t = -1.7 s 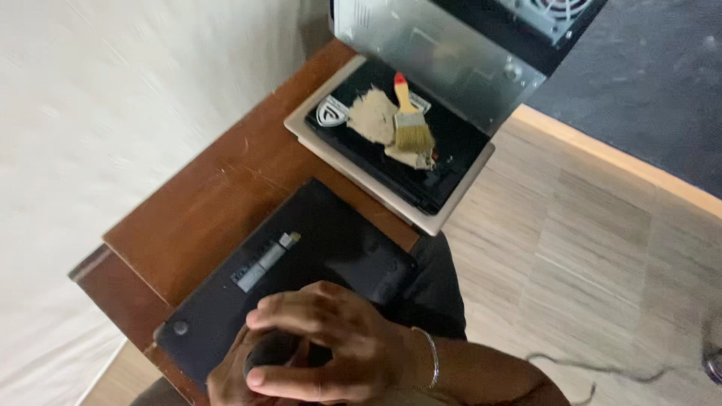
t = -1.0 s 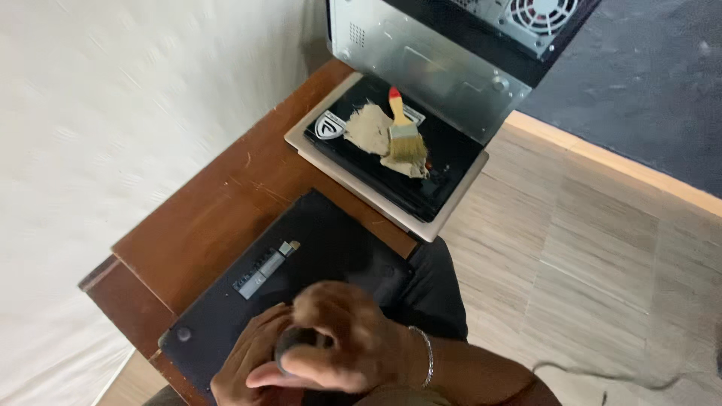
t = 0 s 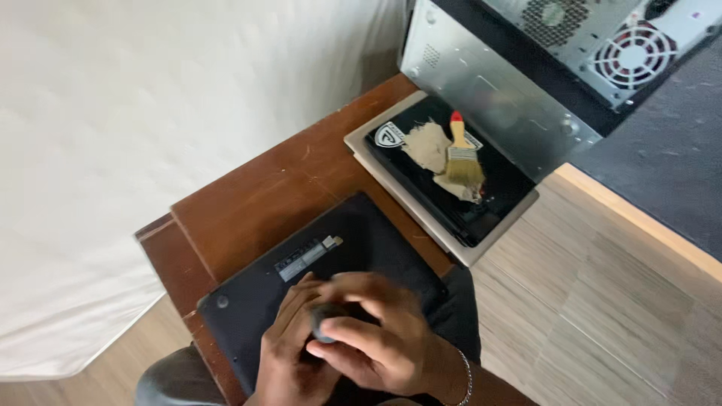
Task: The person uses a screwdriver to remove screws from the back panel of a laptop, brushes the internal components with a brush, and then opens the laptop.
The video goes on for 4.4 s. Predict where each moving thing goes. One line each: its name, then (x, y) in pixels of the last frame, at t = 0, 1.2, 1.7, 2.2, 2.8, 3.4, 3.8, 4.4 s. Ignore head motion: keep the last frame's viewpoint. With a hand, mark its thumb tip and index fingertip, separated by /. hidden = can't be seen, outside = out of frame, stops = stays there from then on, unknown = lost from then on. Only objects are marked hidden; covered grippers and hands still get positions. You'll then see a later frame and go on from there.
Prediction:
black laptop with grey label: (322, 295) (327, 303) (319, 298) (299, 278) (275, 290) (269, 289) (211, 301) (211, 301)
black and red screwdriver: (327, 323) (475, 308) (452, 268) (413, 237) (322, 327) (203, 329) (167, 365) (154, 359)
left hand: (341, 336)/(345, 307) (224, 358)/(199, 335) (232, 338)/(225, 336) (226, 331)/(217, 331) (221, 351)/(207, 330) (231, 362)/(212, 346) (186, 369)/(160, 344) (180, 385)/(169, 327)
right hand: (315, 354)/(329, 328) (453, 308)/(462, 291) (426, 266)/(440, 259) (395, 245)/(413, 236) (319, 343)/(323, 269) (190, 355)/(178, 304) outside/(85, 362) (132, 404)/(69, 373)

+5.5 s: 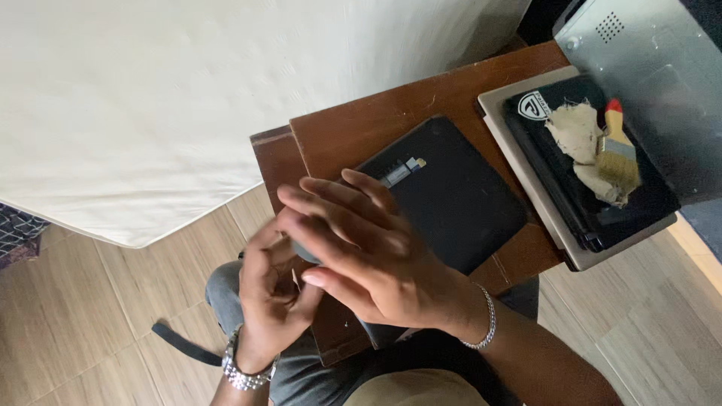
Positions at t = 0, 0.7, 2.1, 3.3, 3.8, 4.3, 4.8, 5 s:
black and red screwdriver: (305, 250) (306, 243) (311, 238) (283, 169) (257, 172) (247, 186) (230, 187) (254, 177)
left hand: (322, 265)/(279, 216) (322, 252)/(291, 226) (286, 269)/(276, 230) (277, 224)/(293, 209) (276, 227)/(283, 202) (292, 212)/(262, 187) (262, 205)/(247, 191) (278, 207)/(258, 175)
right hand: (301, 273)/(295, 213) (376, 248)/(379, 210) (379, 248)/(380, 218) (282, 192)/(271, 135) (249, 203)/(236, 152) (217, 204)/(210, 149) (233, 203)/(216, 165) (229, 212)/(254, 174)

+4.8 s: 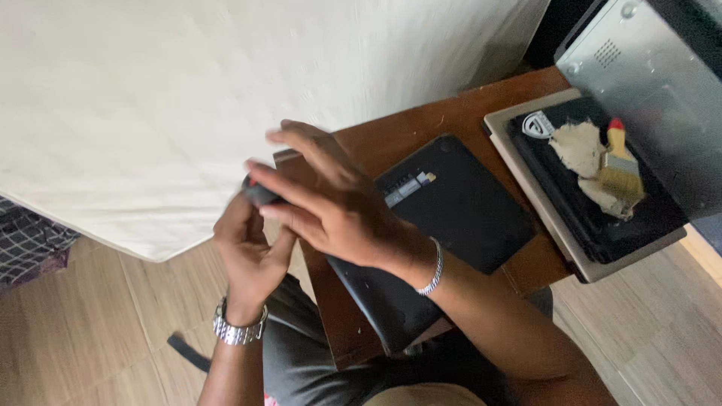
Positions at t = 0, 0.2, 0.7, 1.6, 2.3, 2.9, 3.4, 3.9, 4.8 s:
black laptop with grey label: (429, 226) (429, 226) (429, 226) (429, 226) (434, 227) (444, 226) (470, 232) (432, 241) (418, 252)
black and red screwdriver: (262, 192) (282, 184) (279, 194) (278, 195) (403, 221) (538, 228) (565, 284) (620, 307) (601, 294)
left hand: (287, 210)/(274, 197) (300, 213)/(284, 183) (299, 215)/(291, 192) (307, 217)/(288, 216) (391, 287)/(348, 223) (439, 335)/(379, 257) (406, 337)/(360, 246) (476, 318)/(480, 279) (476, 322)/(480, 278)
right hand: (264, 206)/(255, 169) (262, 211)/(284, 178) (261, 211)/(259, 161) (257, 213)/(259, 163) (383, 239)/(402, 205) (526, 238)/(539, 211) (554, 291)/(561, 260) (599, 321)/(671, 277) (576, 297)/(668, 282)

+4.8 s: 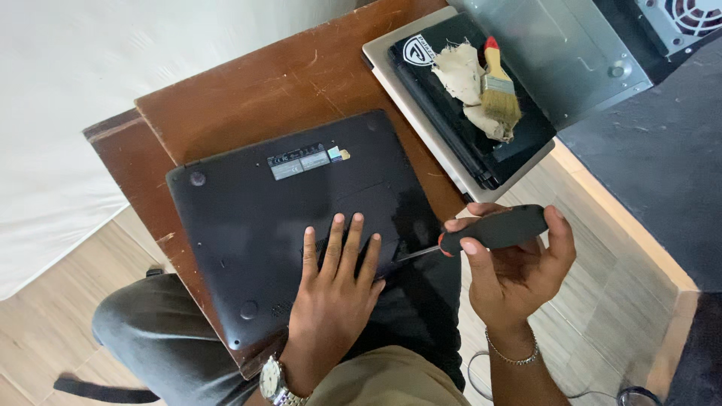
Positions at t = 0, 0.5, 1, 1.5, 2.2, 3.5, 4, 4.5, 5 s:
black laptop with grey label: (302, 226) (299, 224) (304, 225) (306, 223) (304, 223) (365, 211) (346, 214) (327, 222) (327, 220)
black and red screwdriver: (487, 232) (465, 255) (470, 266) (469, 265) (470, 282) (444, 305) (542, 237) (551, 134) (534, 127)
left hand: (383, 281)/(379, 236) (382, 284)/(377, 237) (381, 285)/(377, 237) (382, 285)/(378, 238) (400, 284)/(388, 247) (458, 287)/(446, 267) (416, 286)/(406, 232) (393, 280)/(385, 236) (397, 279)/(387, 237)
right hand: (467, 239)/(543, 209) (469, 269)/(519, 238) (485, 293)/(514, 250) (497, 293)/(516, 249) (483, 314)/(506, 264) (473, 306)/(441, 271) (525, 244)/(613, 229) (541, 133)/(568, 125) (534, 134)/(535, 116)

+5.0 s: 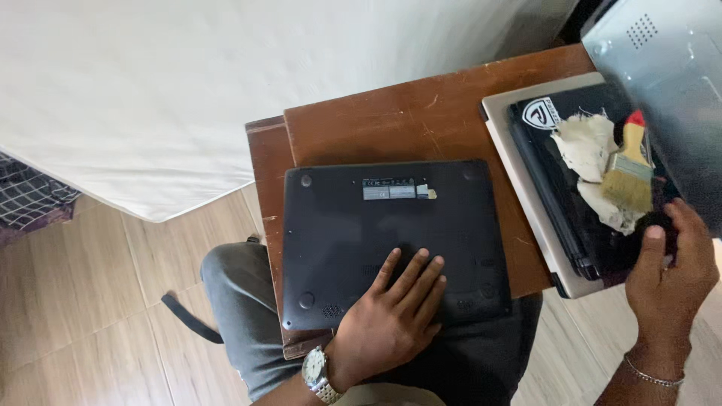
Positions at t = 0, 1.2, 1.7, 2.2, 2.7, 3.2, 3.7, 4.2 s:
black laptop with grey label: (393, 245) (371, 251) (400, 252) (377, 241) (400, 237) (402, 233) (398, 218) (422, 237)
black and red screwdriver: (666, 220) (659, 203) stops
small black memory cover panel: (435, 254) (435, 254) (435, 254) (435, 254) (435, 254) (449, 256) (452, 253) (410, 234)
left hand: (442, 325)/(444, 280) (212, 307)/(264, 244) (260, 266)/(276, 250) (270, 293)/(275, 242) (429, 305)/(428, 273) (483, 254)/(487, 254) (490, 252)/(488, 252) (464, 176)/(475, 184)
right hand: (660, 228)/(668, 208) (322, 251)/(336, 196) (306, 249)/(315, 215) (407, 279)/(445, 263) (472, 285)/(484, 271) (498, 276)/(489, 268) (502, 278)/(488, 262) (495, 271)/(489, 261)

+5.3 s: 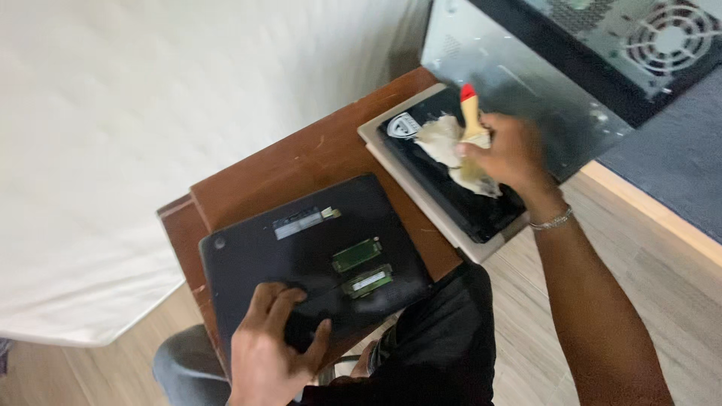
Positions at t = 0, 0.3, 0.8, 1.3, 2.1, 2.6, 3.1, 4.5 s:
black laptop with grey label: (314, 271) (304, 278) (292, 278) (284, 286) (293, 286) (292, 284) (297, 278) (344, 262)
paintbrush with red-tipped handle: (474, 130) (481, 131) (389, 232) (375, 250) (381, 273) (417, 264) (388, 205) (424, 210)
small black memory cover panel: (300, 324) (308, 325) (311, 327) (306, 329) (316, 325) (314, 327) (315, 324) (366, 279)
left hand: (324, 323)/(305, 299) (327, 326)/(302, 292) (332, 326)/(301, 289) (334, 327)/(304, 289) (337, 332)/(307, 289) (339, 329)/(308, 287) (342, 346)/(309, 292) (368, 343)/(386, 256)
right hand: (458, 150)/(473, 131) (472, 145)/(487, 134) (381, 251)/(382, 229) (360, 263)/(355, 251) (366, 272)/(364, 263) (413, 265)/(412, 245) (387, 212)/(378, 199) (394, 277)/(381, 269)

